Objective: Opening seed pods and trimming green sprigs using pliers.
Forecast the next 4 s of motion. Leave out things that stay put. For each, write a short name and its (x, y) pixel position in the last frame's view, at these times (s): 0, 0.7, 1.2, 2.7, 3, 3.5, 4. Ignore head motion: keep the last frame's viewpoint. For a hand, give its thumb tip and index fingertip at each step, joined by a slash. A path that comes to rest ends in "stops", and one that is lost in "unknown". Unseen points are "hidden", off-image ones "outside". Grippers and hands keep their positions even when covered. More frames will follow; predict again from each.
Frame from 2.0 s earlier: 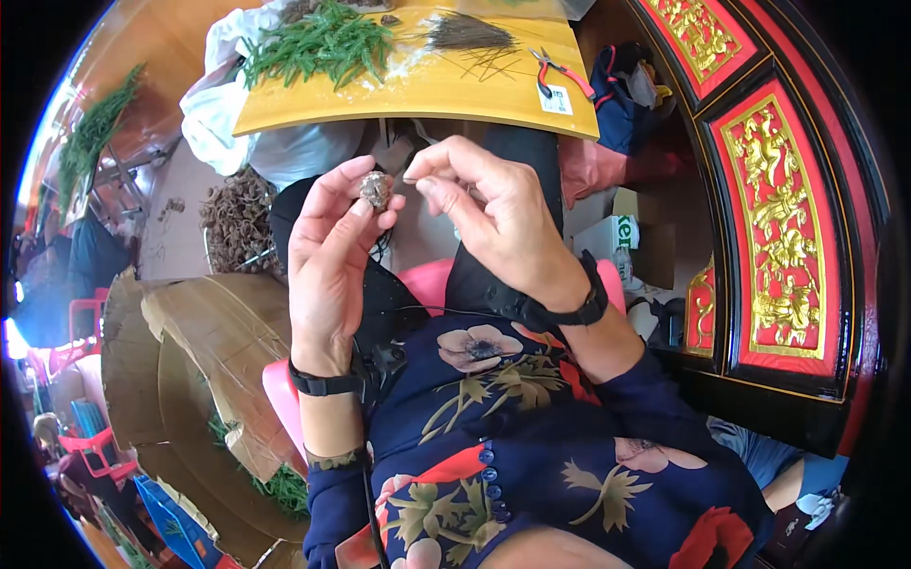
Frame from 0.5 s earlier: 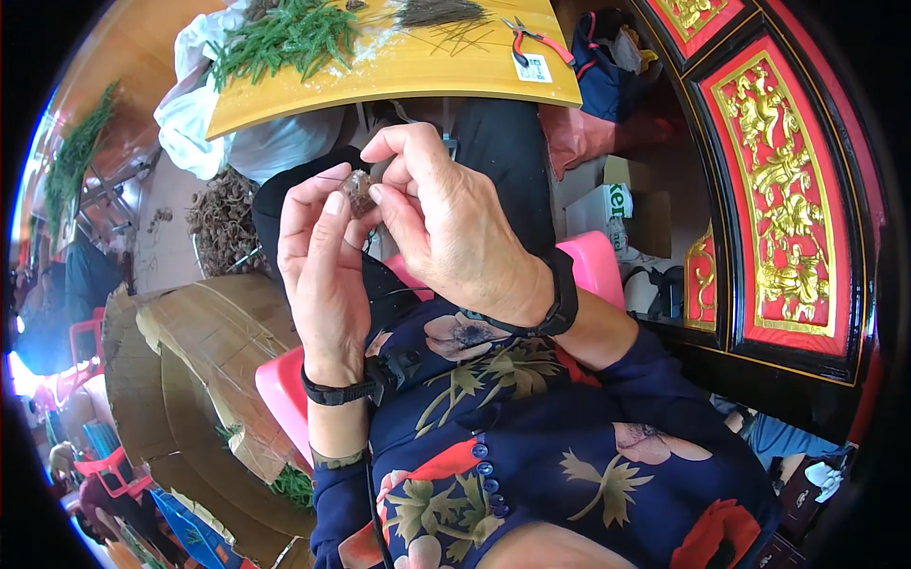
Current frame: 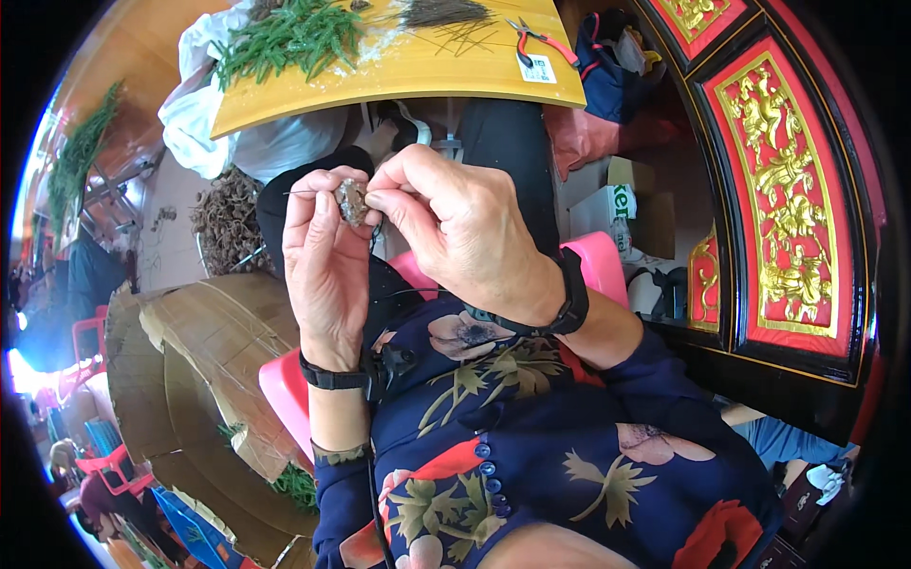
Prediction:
small brown pine cone: (352, 201) (342, 210) (353, 214) (392, 225) (388, 220) (404, 229) (389, 217)
thin dark wire: (327, 192) (311, 207) (313, 214) (371, 176) (362, 174) (375, 173) (386, 172)
left hand: (315, 194)/(323, 176) (300, 216)/(320, 196) (311, 223)/(327, 211) (375, 212)/(356, 173) (367, 207)/(373, 187) (390, 208)/(396, 196) (370, 202)/(379, 193)

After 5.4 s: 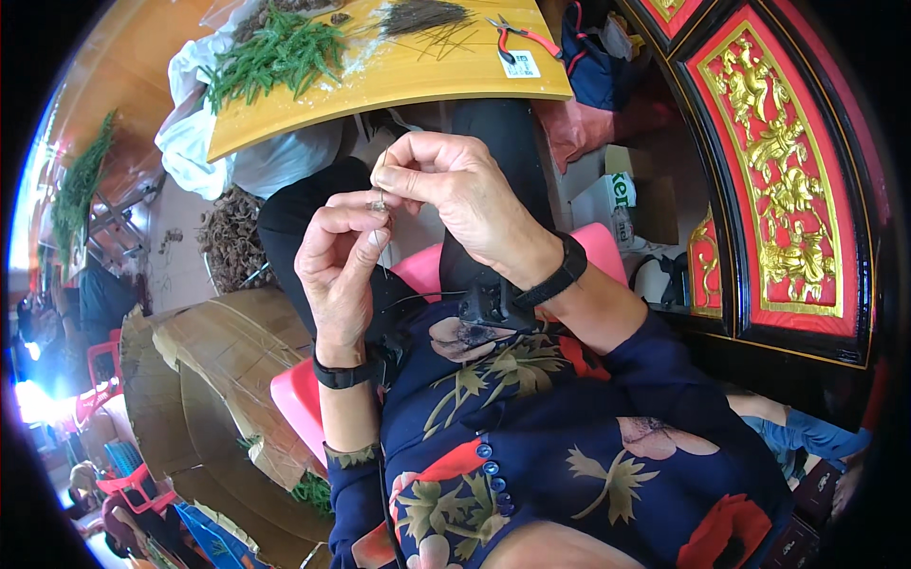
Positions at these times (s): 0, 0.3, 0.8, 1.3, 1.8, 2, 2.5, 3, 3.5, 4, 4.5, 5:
small brown pine cone: (379, 212) (377, 214) (380, 219) (377, 224) (382, 224) (378, 222) (367, 227) (371, 240) (368, 227) (365, 227) (370, 252) (367, 224)
thin dark wire: (382, 192) (383, 195) (382, 194) (377, 195) (370, 196) (368, 196) (361, 197) hidden hidden hidden hidden hidden
left hand: (387, 234)/(376, 222) (388, 241)/(375, 222) (365, 223)/(365, 212) (356, 223)/(351, 211) (373, 219)/(344, 188) (358, 211)/(349, 189) (356, 218)/(371, 221) (362, 224)/(375, 230) (381, 216)/(390, 221) (378, 214)/(384, 216) (362, 234)/(382, 243) (373, 221)/(380, 224)
right hand: (380, 176)/(382, 186) (381, 176)/(379, 188) (381, 167)/(380, 185) (373, 186)/(375, 187) (371, 202)/(372, 199) (372, 193)/(370, 196) (378, 205)/(376, 197) (384, 221)/(370, 212) (396, 204)/(398, 198) (396, 208)/(399, 200) (393, 235)/(379, 221) (389, 208)/(387, 191)

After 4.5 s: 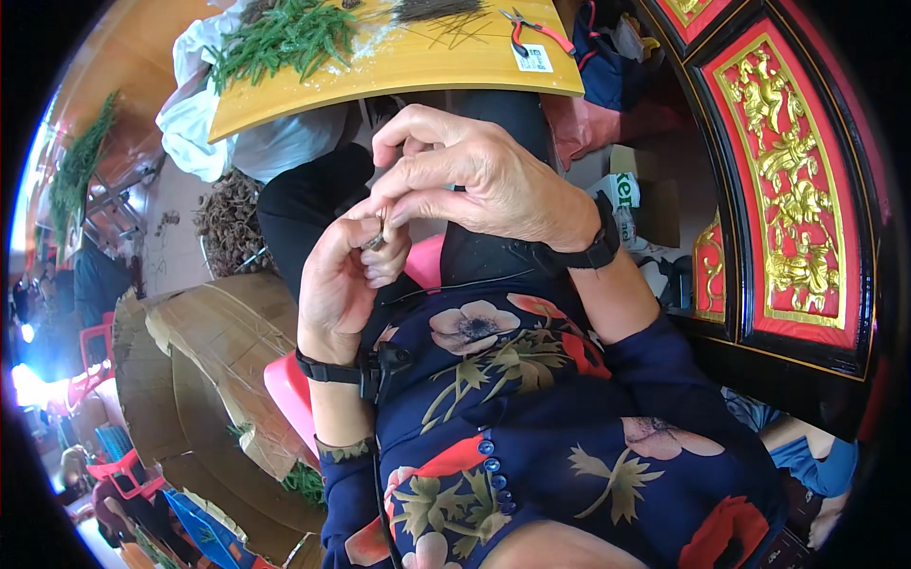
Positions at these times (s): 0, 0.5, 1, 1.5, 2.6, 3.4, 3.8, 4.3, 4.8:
small brown pine cone: (376, 239) (373, 210) (357, 202) hidden (406, 191) (421, 117) (401, 165) (404, 212) (373, 212)
green fir sprig: hidden hidden hidden hidden outside (359, 47) (380, 112) (374, 191) (363, 168)
left hand: (369, 219)/(389, 230) (380, 207)/(386, 211) (338, 198)/(344, 186) (383, 168)/(377, 158) outside (319, 58)/(320, 44) (349, 166)/(345, 145) (361, 194)/(356, 170) (337, 190)/(338, 176)
right hand: (401, 222)/(388, 206) (397, 195)/(395, 177) (365, 197)/(350, 193) (393, 157)/(387, 156) (414, 170)/(411, 177) (446, 105)/(444, 103) (415, 136)/(414, 131) (414, 191)/(411, 183) (385, 192)/(388, 185)

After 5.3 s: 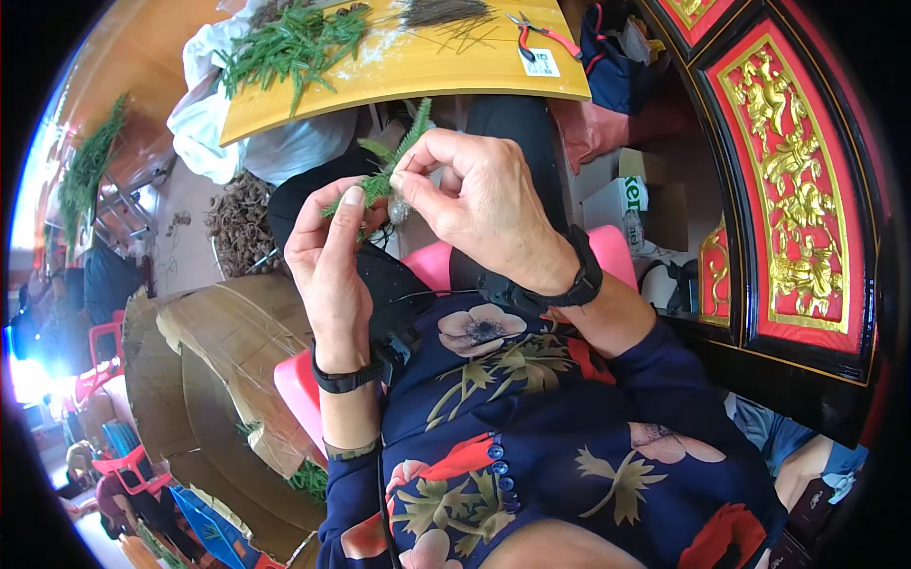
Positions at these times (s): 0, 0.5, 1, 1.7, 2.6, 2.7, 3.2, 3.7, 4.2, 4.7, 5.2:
small brown pine cone: (397, 209) (413, 181) (406, 213) hidden hidden hidden hidden hidden hidden (390, 204) (387, 196)
green fir sprig: (382, 178) (369, 198) (378, 169) (378, 164) (377, 167) (381, 172) (390, 179) (393, 176) (388, 183) (376, 181) (374, 175)
left hand: (352, 193)/(356, 186) (368, 201)/(349, 189) (353, 192)/(350, 182) (362, 198)/(356, 190) (335, 199)/(336, 199) (342, 201)/(345, 198) (355, 194)/(375, 182) (369, 193)/(383, 178) (342, 195)/(366, 184) (342, 194)/(359, 179) (352, 199)/(363, 173)
right hand: (409, 175)/(415, 174) (423, 151)/(427, 153) (407, 191)/(417, 186) (409, 197)/(420, 194) (404, 215)/(418, 215) (405, 208)/(419, 208) (413, 188)/(424, 187) (410, 188)/(424, 189) (409, 193)/(424, 192) (391, 206)/(398, 193) (385, 204)/(385, 148)

